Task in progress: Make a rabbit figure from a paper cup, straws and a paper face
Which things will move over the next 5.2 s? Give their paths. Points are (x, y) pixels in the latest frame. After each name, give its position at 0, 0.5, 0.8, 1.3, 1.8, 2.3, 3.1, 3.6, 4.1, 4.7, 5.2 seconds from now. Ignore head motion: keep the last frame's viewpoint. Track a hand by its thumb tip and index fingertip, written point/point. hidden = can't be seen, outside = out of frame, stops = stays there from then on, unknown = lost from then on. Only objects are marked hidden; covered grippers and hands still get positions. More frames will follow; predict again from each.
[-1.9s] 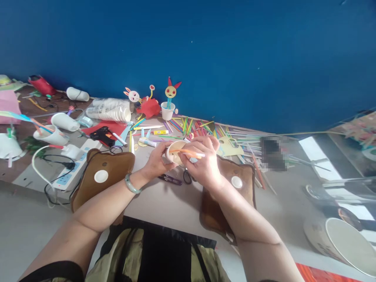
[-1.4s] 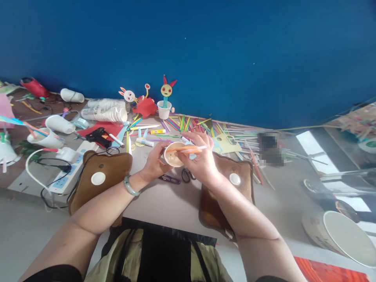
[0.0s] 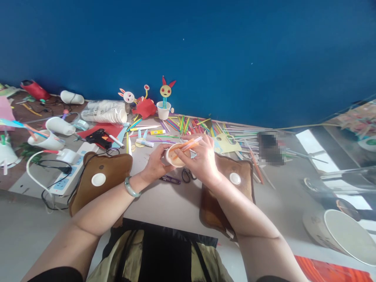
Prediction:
bunch of orange straws with white tip: (188, 146) (190, 154) (186, 160) (188, 156) (188, 155) (190, 157) (195, 158) (194, 158) stops
right hand: (176, 149)/(178, 148) (176, 151)/(178, 151) (175, 153)/(177, 156) (177, 152)/(175, 155) (179, 152)/(174, 155) (180, 153)/(180, 157) (184, 151)/(185, 155) (183, 152)/(186, 157) (183, 152)/(186, 157) (181, 151)/(178, 153) (180, 150)/(179, 155)

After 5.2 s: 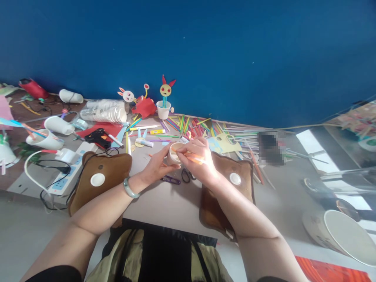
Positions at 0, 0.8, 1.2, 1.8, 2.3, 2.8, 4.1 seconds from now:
white paper cup: (176, 154) (176, 156) (178, 157) (174, 162) stops
bunch of orange straws with white tip: (192, 157) (195, 157) (198, 155) (200, 157) (205, 155) (205, 159) (207, 158)
left hand: (182, 167)/(179, 146) (183, 171)/(181, 147) (182, 173)/(180, 145) (176, 159)/(175, 152) (173, 155)/(174, 151) (176, 159)/(177, 153) (175, 164)/(170, 159)
right hand: (179, 150)/(179, 155) (179, 151)/(185, 157) (179, 151)/(185, 157) (174, 155)/(182, 158) (174, 154)/(184, 156) (172, 157)/(183, 160) (172, 157)/(178, 159)

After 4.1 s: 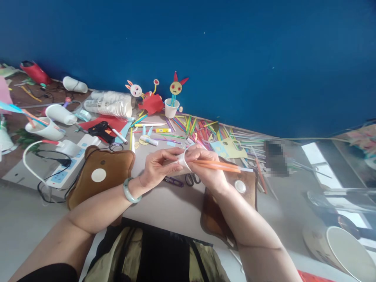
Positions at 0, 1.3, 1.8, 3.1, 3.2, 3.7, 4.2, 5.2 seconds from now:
white paper cup: (179, 164) (182, 164) (180, 162) (176, 157) (178, 158) (179, 158) (181, 158) (181, 162)
bunch of orange straws with white tip: (219, 165) (211, 158) (210, 157) (216, 165) (216, 166) (218, 163) stops
left hand: (183, 167)/(178, 161) (182, 171)/(176, 167) (178, 163)/(175, 162) (183, 172)/(179, 148) (183, 172)/(181, 149) (184, 169)/(182, 149) (184, 170)/(184, 154) (181, 163)/(182, 160)
right hand: (182, 160)/(187, 162) (181, 166)/(188, 162) (186, 161)/(188, 157) (183, 157)/(180, 157) (184, 157)/(181, 157) (185, 155)/(185, 156) (188, 156)/(186, 157) (186, 159)/(184, 161)

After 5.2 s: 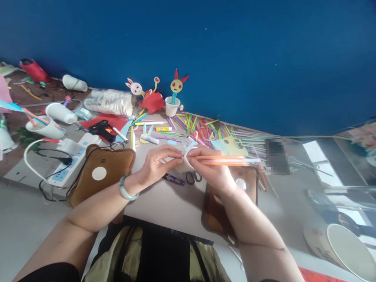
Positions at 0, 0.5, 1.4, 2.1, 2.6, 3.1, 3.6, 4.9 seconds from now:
white paper cup: (182, 161) (180, 162) (180, 162) (176, 161) (178, 161) (178, 160) (179, 159) (173, 162)
bunch of orange straws with white tip: (222, 161) (221, 162) (219, 164) (208, 167) (210, 170) (218, 168) (221, 162) (201, 156)
left hand: (182, 161)/(184, 158) (182, 160)/(182, 157) (179, 158)/(181, 156) (175, 154)/(177, 155) (178, 156)/(182, 151) (181, 160)/(182, 150) (181, 162)/(183, 150) (176, 153)/(178, 150)
right hand: (187, 157)/(186, 160) (185, 156)/(188, 154) (185, 155)/(187, 154) (182, 154)/(182, 155) (184, 153)/(186, 158) (183, 156)/(185, 159) (187, 153)/(187, 155) (180, 154)/(180, 159)

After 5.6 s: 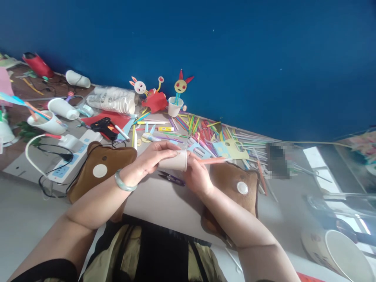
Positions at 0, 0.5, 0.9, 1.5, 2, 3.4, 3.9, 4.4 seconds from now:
white paper cup: (175, 161) (174, 161) (174, 164) (177, 162) (181, 159) (181, 156) (187, 154) (186, 150)
bunch of orange straws with white tip: (209, 161) (206, 162) (206, 167) (210, 166) (213, 163) (204, 156) (198, 151) (196, 147)
left hand: (178, 152)/(178, 150) (178, 154)/(176, 152) (179, 156)/(174, 155) (182, 154)/(178, 153) (183, 153)/(182, 152) (174, 145)/(173, 145) (173, 143)/(172, 146) (171, 141)/(170, 144)
right hand: (183, 156)/(184, 162) (181, 159)/(179, 159) (179, 161)/(179, 163) (181, 157)/(179, 160) (183, 154)/(182, 156) (184, 151)/(187, 149) stops

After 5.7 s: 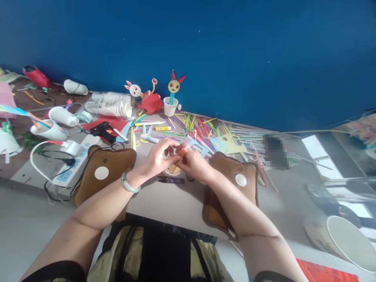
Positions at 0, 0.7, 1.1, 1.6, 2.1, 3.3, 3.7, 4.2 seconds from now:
white paper cup: (173, 167) (173, 167) (174, 155) (177, 148) (172, 151) (171, 150) (169, 151) (166, 150)
bunch of orange straws with white tip: (177, 150) (171, 147) (168, 145) (172, 139) (161, 138) (155, 136) (153, 136) (147, 142)
left hand: (181, 157)/(178, 147) (175, 147)/(171, 146) (169, 139)/(164, 140) (170, 148)/(171, 142) (169, 149)/(171, 152) (171, 149)/(173, 150) (171, 149)/(172, 151) (169, 150)/(169, 153)
right hand: (175, 160)/(177, 157) (173, 155)/(182, 145) (173, 167)/(173, 141) (176, 155)/(176, 140) (173, 158)/(172, 141) (172, 159)/(178, 142) (173, 158)/(177, 141) (171, 158)/(175, 143)

